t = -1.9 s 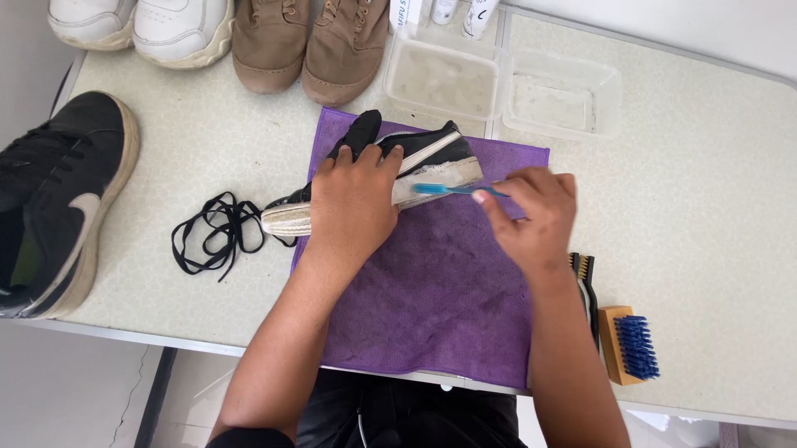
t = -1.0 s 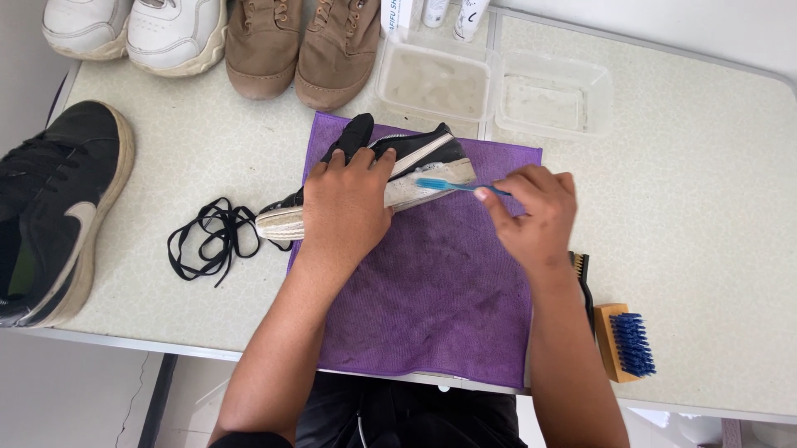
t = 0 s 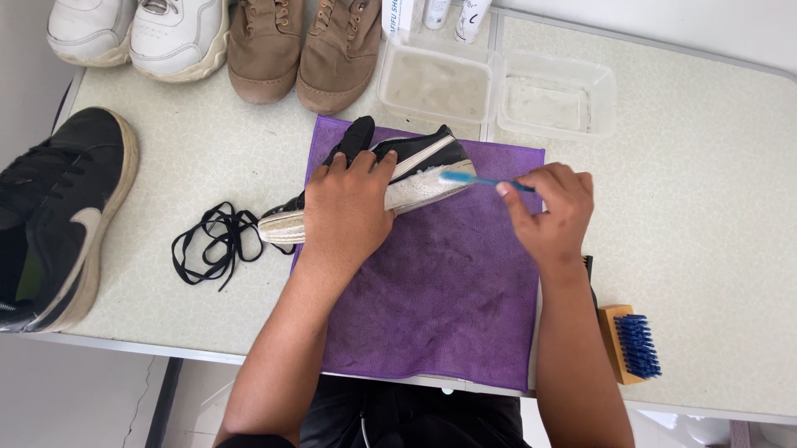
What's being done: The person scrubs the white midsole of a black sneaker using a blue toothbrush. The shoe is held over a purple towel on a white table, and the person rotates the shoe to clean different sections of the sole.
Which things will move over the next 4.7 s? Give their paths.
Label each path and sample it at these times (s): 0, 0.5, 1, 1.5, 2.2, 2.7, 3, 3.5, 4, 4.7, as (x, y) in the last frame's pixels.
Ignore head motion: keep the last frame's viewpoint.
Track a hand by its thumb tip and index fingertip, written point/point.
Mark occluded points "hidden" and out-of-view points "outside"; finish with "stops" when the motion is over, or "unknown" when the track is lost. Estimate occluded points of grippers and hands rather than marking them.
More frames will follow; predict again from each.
black sneaker without laces: (384, 182) (380, 181) (379, 181) (378, 182) (378, 182) (372, 177) (373, 179) (375, 179) (365, 170) (371, 198)
blue toothbrush: (488, 182) (481, 186) (498, 173) (473, 188) (465, 190) (476, 181) (451, 190) (414, 202) (429, 201) (431, 209)
left hand: (381, 211)/(390, 160) (380, 208)/(390, 160) (382, 211)/(390, 160) (382, 213)/(390, 161) (382, 212)/(389, 160) (333, 234)/(322, 177) (310, 240)/(304, 191) (316, 237)/(306, 192) (316, 237)/(299, 206) (357, 275)/(320, 226)
right hand: (501, 181)/(515, 185) (487, 186)/(501, 188) (509, 174)/(522, 180) (487, 185)/(501, 187) (481, 187)/(494, 191) (491, 183)/(505, 189) (465, 192)/(478, 194) (430, 206)/(439, 205) (445, 201)/(454, 204) (444, 205)/(456, 202)

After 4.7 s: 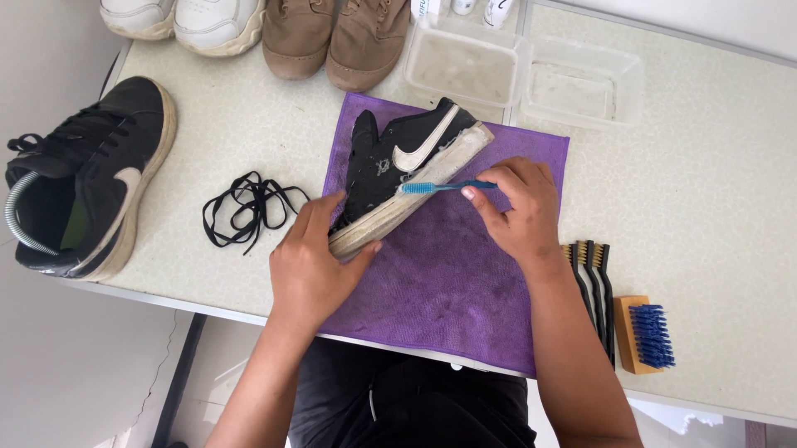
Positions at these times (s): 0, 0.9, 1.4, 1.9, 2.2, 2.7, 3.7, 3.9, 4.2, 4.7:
left hand: (377, 246)/(345, 195) (387, 240)/(367, 208) (378, 237)/(357, 210) (485, 355)/(494, 275) (472, 320)/(493, 276) (485, 346)/(488, 273) (372, 242)/(353, 188) (372, 234)/(356, 190) (372, 234)/(358, 203) (375, 238)/(365, 215)

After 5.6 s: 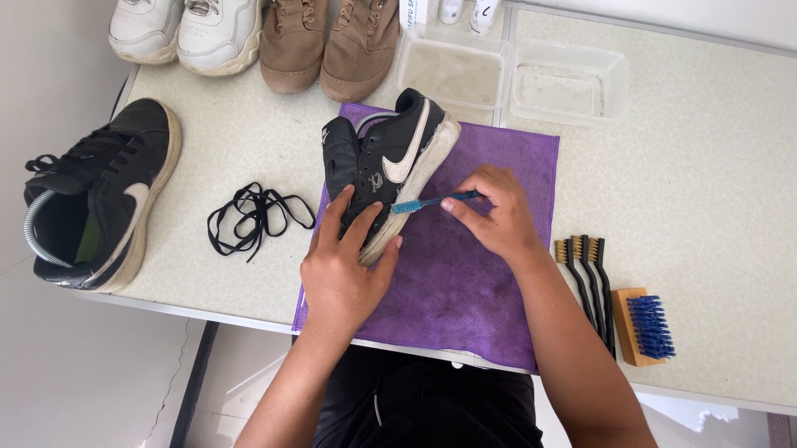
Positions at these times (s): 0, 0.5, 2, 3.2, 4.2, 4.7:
blue toothbrush: (437, 200) (431, 208) (420, 224) (433, 198) stops
right hand: (441, 198)/(454, 199) (436, 204)/(446, 204) (427, 216)/(438, 216) (439, 196)/(450, 197) (440, 193)/(451, 191) (437, 192)/(449, 189)

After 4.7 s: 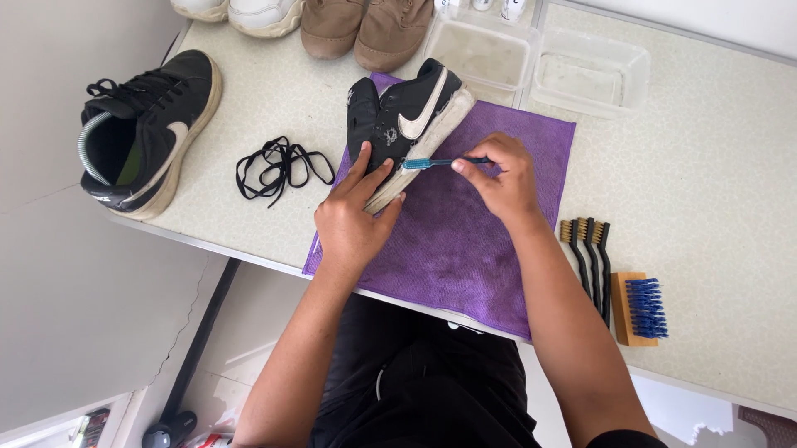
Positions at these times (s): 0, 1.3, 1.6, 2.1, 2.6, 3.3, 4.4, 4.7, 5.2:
black sneaker without laces: (400, 134) (402, 132) (400, 132) (402, 132) (400, 133) (394, 134) (359, 117) (366, 92) (373, 70)
blue toothbrush: (448, 162) (429, 187) (423, 186) (432, 173) (422, 187) (441, 170) (447, 174) (460, 161) (474, 133)
left hand: (399, 196)/(391, 164) (398, 192)/(391, 162) (395, 195)/(389, 161) (398, 195)/(392, 161) (397, 197)/(389, 163) (385, 206)/(356, 164) (383, 172)/(375, 155) (413, 160)/(382, 124) (432, 142)/(407, 96)
right hand: (453, 161)/(466, 160) (437, 181)/(449, 178) (429, 179)/(444, 177) (445, 166)/(456, 165) (432, 179)/(444, 176) (452, 164)/(462, 164) (454, 167)/(462, 167) (464, 157)/(468, 160) (480, 128)/(486, 129)

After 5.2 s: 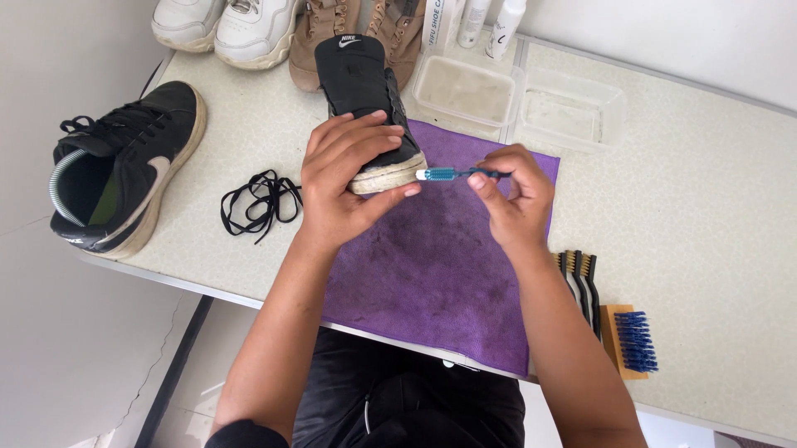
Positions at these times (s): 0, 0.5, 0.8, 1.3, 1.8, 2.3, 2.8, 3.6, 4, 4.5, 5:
black sneaker without laces: (367, 118) (377, 72) (393, 53) (394, 43) (383, 42) (379, 40) (375, 42) (378, 41) (379, 42) (367, 34) (372, 37)
blue toothbrush: (464, 174) (468, 76) (489, 53) (493, 53) (474, 64) (443, 61) (450, 50) (459, 51) (443, 49) (449, 53) (450, 45)
left hand: (426, 188)/(401, 143) (438, 116)/(424, 77) (456, 79)/(443, 50) (447, 76)/(438, 40) (434, 78)/(424, 46) (428, 78)/(420, 46) (424, 77)/(415, 42) (423, 78)/(418, 39) (423, 79)/(415, 42) (407, 59)/(398, 24) (399, 42)/(394, 11)
right hand: (471, 170)/(476, 171) (471, 72)/(492, 74) (494, 53)/(512, 60) (500, 48)/(516, 55) (481, 59)/(494, 66) (454, 58)/(466, 63) (460, 49)/(471, 57) (473, 45)/(494, 60) (459, 45)/(469, 61) (459, 50)/(472, 63) (461, 44)/(478, 56)

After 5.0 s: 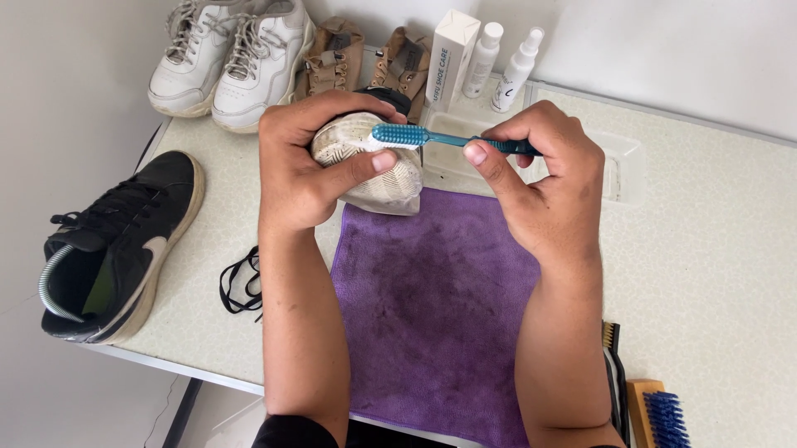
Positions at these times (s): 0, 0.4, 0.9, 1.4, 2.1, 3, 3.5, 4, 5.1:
black sneaker without laces: (370, 147) (383, 148) (384, 135) (445, 164) (519, 194) (455, 234) (438, 238) (440, 240) (422, 235)
blue toothbrush: (456, 141) (449, 145) (455, 146) (495, 152) (556, 179) (457, 197) (437, 189) (445, 200) (419, 224)
left hand: (400, 152)/(394, 117) (414, 158)/(405, 122) (403, 162)/(393, 118) (412, 172)/(419, 114) (447, 174)/(464, 130) (394, 230)/(407, 181) (396, 214)/(398, 181) (389, 226)/(396, 192) (371, 257)/(391, 209)
right hand: (468, 142)/(488, 150) (465, 145)/(484, 154) (472, 147)/(486, 152) (506, 153)/(517, 159) (568, 177)/(584, 177) (468, 200)/(487, 210) (443, 193)/(463, 195) (455, 205)/(473, 213) (433, 227)/(451, 226)

